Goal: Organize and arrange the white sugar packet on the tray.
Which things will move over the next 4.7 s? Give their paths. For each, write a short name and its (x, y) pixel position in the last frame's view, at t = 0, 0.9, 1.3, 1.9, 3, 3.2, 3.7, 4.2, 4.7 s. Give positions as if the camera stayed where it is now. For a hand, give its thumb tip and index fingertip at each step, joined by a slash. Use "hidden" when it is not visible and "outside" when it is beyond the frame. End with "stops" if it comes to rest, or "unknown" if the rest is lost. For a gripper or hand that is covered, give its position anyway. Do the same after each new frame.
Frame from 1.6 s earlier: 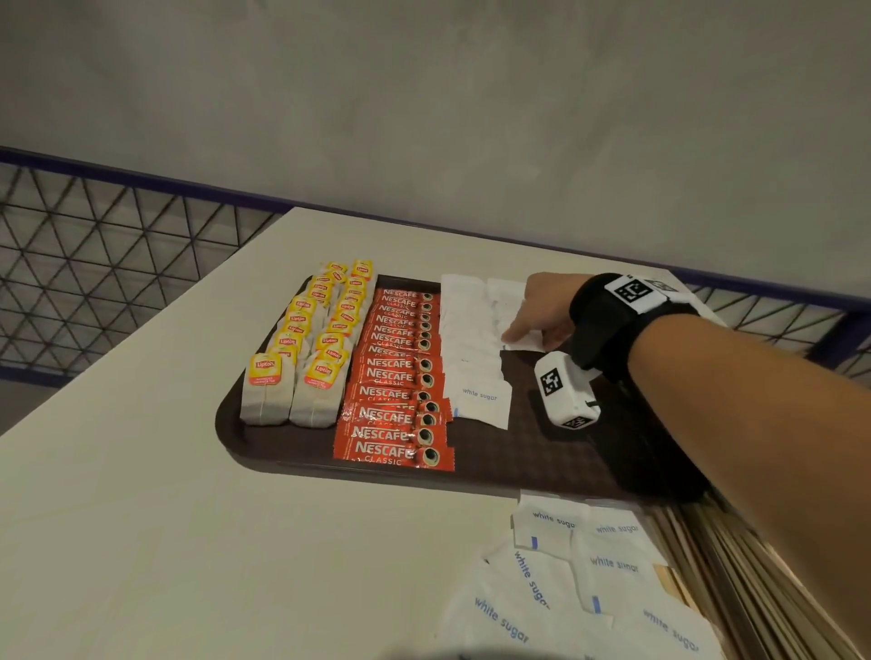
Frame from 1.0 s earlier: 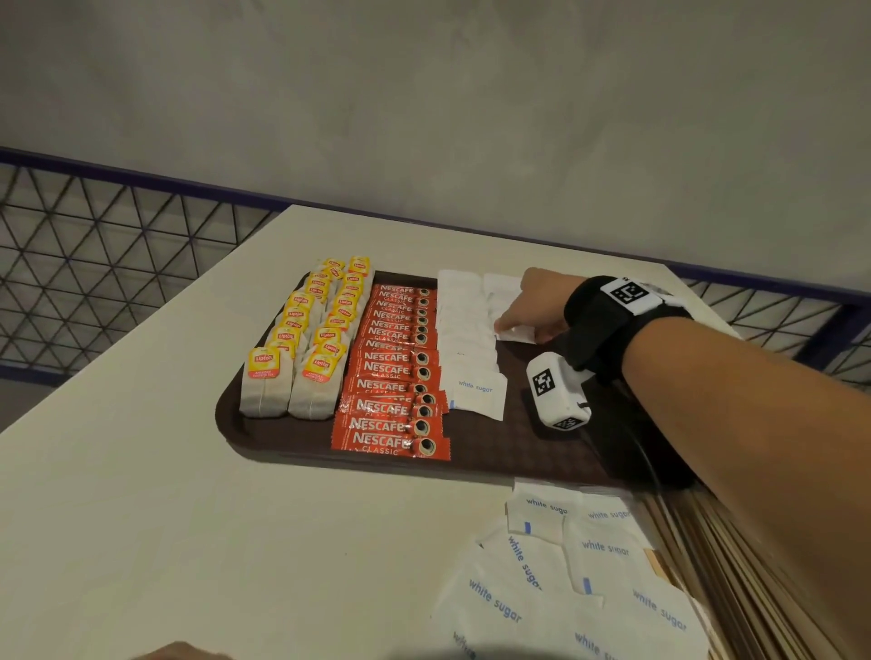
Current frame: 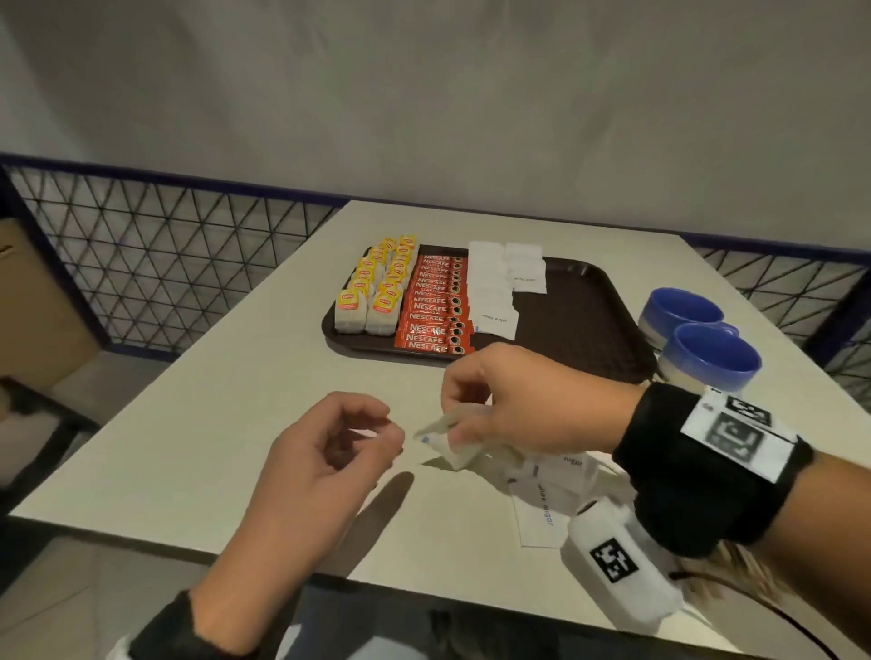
small stack of white sugar packets: (453, 435) (407, 403) (403, 414) (549, 283) hidden hidden (524, 289) (524, 289) hidden
white sugar packet: hidden hidden hidden (521, 468) (521, 468) (521, 468) (526, 447) (526, 373) (520, 325)
small stack of white sugar packets: hidden hidden hidden (582, 433) (582, 433) (582, 433) (587, 442) (597, 407) (563, 337)
left hand: (406, 436)/(396, 422) (386, 429)/(395, 394) (381, 429)/(395, 396) (454, 221)/(464, 225) unknown
right hand: (446, 439)/(455, 424) (419, 409)/(420, 383) (402, 410)/(409, 409) (555, 278)/(554, 271) unknown

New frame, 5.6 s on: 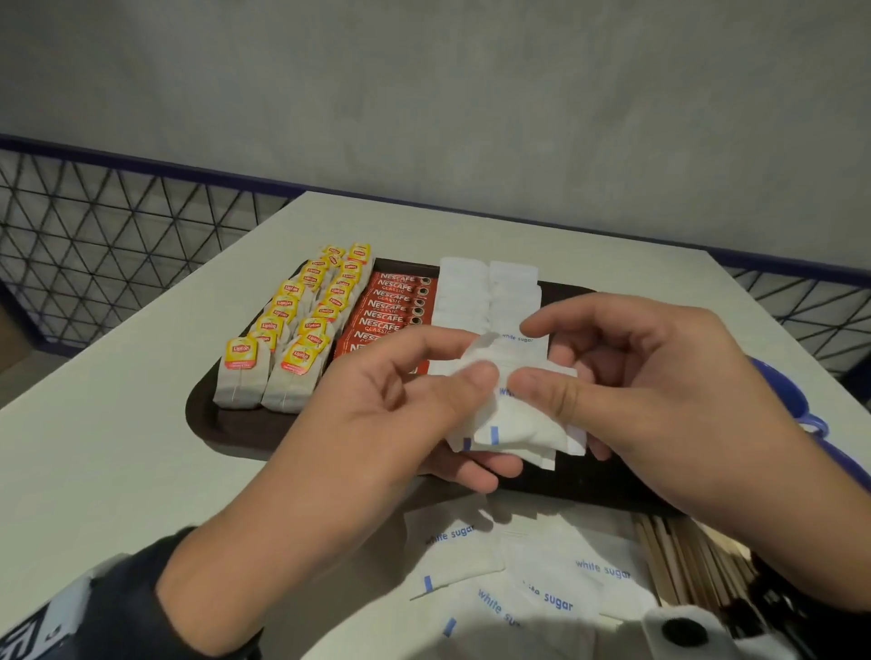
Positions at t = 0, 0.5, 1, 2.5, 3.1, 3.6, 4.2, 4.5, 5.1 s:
white sugar packet: (504, 412) (503, 410) (514, 415) (504, 454) (413, 324) (449, 374) (463, 366) (462, 374) (540, 380)
small stack of white sugar packets: (514, 388) (511, 374) (527, 377) (522, 348) (503, 361) (503, 361) hidden hidden hidden
white sugar packet: (452, 544) (452, 544) (452, 544) (452, 544) (430, 546) (474, 487) (457, 373) (453, 378) (538, 383)
left hand: (491, 387)/(500, 362) (467, 394)/(484, 343) (466, 412)/(498, 369) (464, 447)/(497, 412) (384, 350)/(384, 281) (414, 373)/(429, 319) (449, 367)/(457, 327) (440, 329)/(460, 353) (429, 335)/(452, 342)
right hand: (524, 399)/(517, 341) (512, 398)/(513, 379) (528, 398)/(522, 384) (499, 364)/(533, 338) (430, 548)/(428, 510) (462, 512)/(472, 478) (433, 397)/(443, 309) (455, 392)/(463, 369) (557, 373)/(554, 376)

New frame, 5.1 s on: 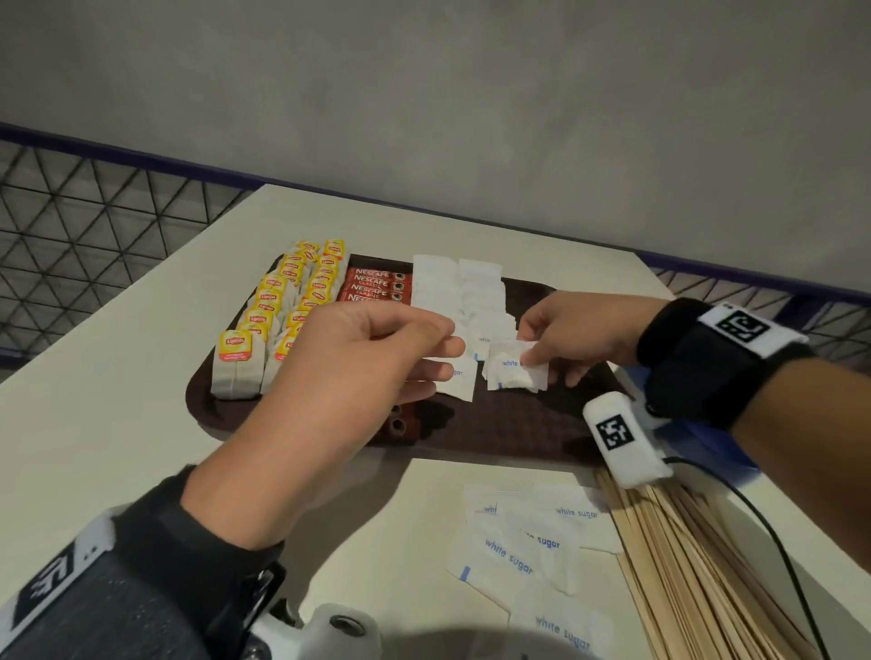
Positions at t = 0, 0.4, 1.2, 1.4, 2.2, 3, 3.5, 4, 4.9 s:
white sugar packet: (514, 365) (508, 365) (512, 385) (512, 385) hidden hidden hidden hidden hidden
white sugar packet: (514, 367) (508, 366) (512, 386) (512, 386) hidden hidden hidden hidden hidden
small stack of white sugar packets: (508, 555) (508, 555) (506, 556) (508, 546) (507, 379) (524, 390) (506, 384) (504, 389) (509, 397)
white sugar packet: (493, 504) (493, 504) (493, 504) (493, 504) (493, 504) (493, 504) (493, 504) (493, 504) (505, 520)
left hand: (439, 324)/(458, 329) (441, 322)/(457, 331) (458, 328)/(474, 345) (457, 332)/(473, 348) (483, 387)/(483, 379) (439, 345)/(458, 340) (420, 316)/(438, 313) (419, 321)/(441, 315) (513, 550)/(499, 477)
right hand: (529, 359)/(526, 362) (497, 351)/(508, 341) (490, 551)/(553, 521) (494, 583)/(564, 545) (509, 391)/(509, 381) (521, 384)/(537, 386) (506, 405)/(507, 353) (501, 398)/(491, 354) (558, 550)/(575, 523)

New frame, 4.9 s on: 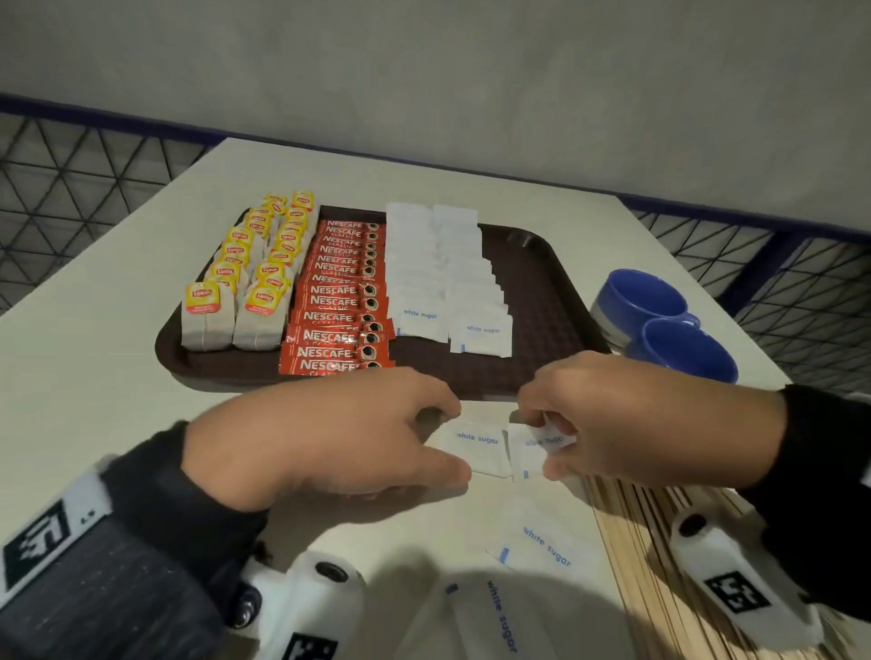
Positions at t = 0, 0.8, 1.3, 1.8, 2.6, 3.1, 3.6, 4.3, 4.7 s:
white sugar packet: (476, 444) (471, 429) (459, 361) (449, 330) (429, 333) (423, 337) (419, 331) (426, 341) (426, 341)
white sugar packet: (538, 448) (487, 425) (468, 372) (450, 336) (429, 336) (423, 339) (420, 333) (427, 345) (427, 345)
white sugar packet: (543, 543) (543, 543) (543, 543) (543, 543) (543, 543) (543, 543) (543, 543) (537, 540) (548, 510)
white sugar packet: (498, 615) (498, 615) (498, 615) (498, 615) (498, 615) (498, 615) (498, 615) (498, 615) (511, 631)
left hand: (482, 468)/(472, 408) (453, 423)/(467, 402) (472, 365)/(457, 346) (455, 326)/(444, 310) (384, 229)/(379, 230) (380, 227)/(379, 230) (385, 229)/(385, 230) (499, 506)/(437, 470) (483, 640)/(428, 559)
right hand: (529, 469)/(544, 444) (476, 441)/(489, 426) (465, 378)/(452, 354) (462, 328)/(453, 304) (431, 324)/(439, 330) (425, 318)/(434, 280) (427, 336)/(437, 303) (517, 613)/(561, 531) (546, 552)/(565, 498)

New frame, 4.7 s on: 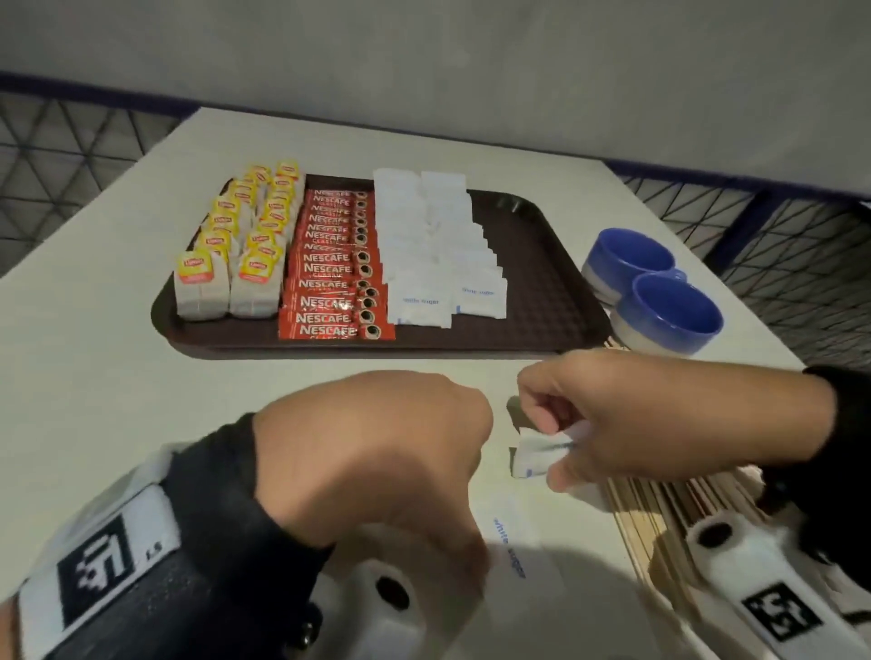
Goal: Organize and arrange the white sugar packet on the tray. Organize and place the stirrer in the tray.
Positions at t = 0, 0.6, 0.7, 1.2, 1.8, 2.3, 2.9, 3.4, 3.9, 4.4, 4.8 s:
white sugar packet: (544, 452) (475, 297) (473, 298) (478, 297) hidden hidden hidden hidden hidden hidden hidden
white sugar packet: (516, 554) (471, 432) (470, 414) (448, 312) (469, 282) (474, 300) stops
bundle of wooden stirrers: (667, 524) (667, 524) (667, 524) (667, 524) (667, 524) (667, 524) (667, 524) (716, 485) (727, 567) (669, 507) (625, 494)
left hand: (490, 564)/(434, 499) (456, 423)/(425, 414) (456, 402)/(422, 397) (440, 321)/(419, 334) (430, 264)/(421, 268) (432, 257)/(416, 260) (426, 252)/(410, 253) (608, 490)/(605, 358) (583, 504)/(696, 416) (564, 519)/(567, 461) (504, 458)/(507, 438)
right hand: (544, 486)/(562, 435) (465, 319)/(470, 272) (462, 316)/(468, 273) (463, 305)/(467, 276) (473, 282)/(475, 289) (472, 303)/(474, 270) (488, 309)/(519, 298) (621, 582)/(653, 445) (658, 575)/(640, 485) (622, 494)/(588, 450) (595, 498)/(586, 473)

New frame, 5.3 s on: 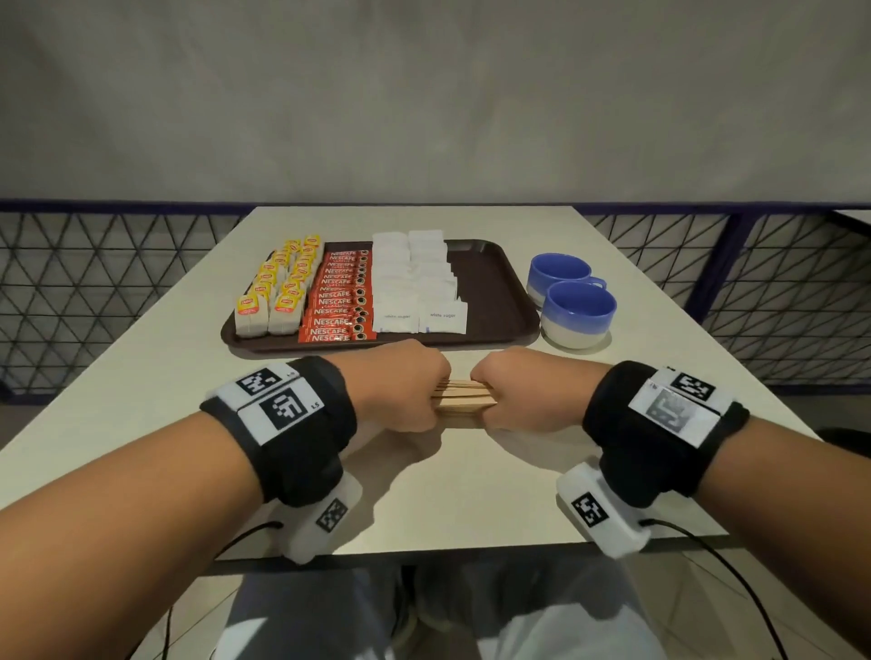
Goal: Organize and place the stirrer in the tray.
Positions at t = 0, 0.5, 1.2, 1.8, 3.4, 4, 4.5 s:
bundle of wooden stirrers: (463, 395) (471, 397) (459, 364) (420, 344) (436, 370) (297, 284) (304, 282)
left hand: (438, 412)/(440, 403) (441, 402)/(441, 397) (429, 352)/(429, 350) (488, 195)/(483, 254) (514, 366)/(470, 373) (353, 245)/(307, 266) (356, 247)/(319, 264)
right hand: (481, 408)/(484, 409) (484, 408)/(495, 414) (450, 402)/(452, 388) (372, 446)/(396, 432) (368, 453)/(382, 429) (454, 317)/(476, 309) (444, 323)/(459, 293)

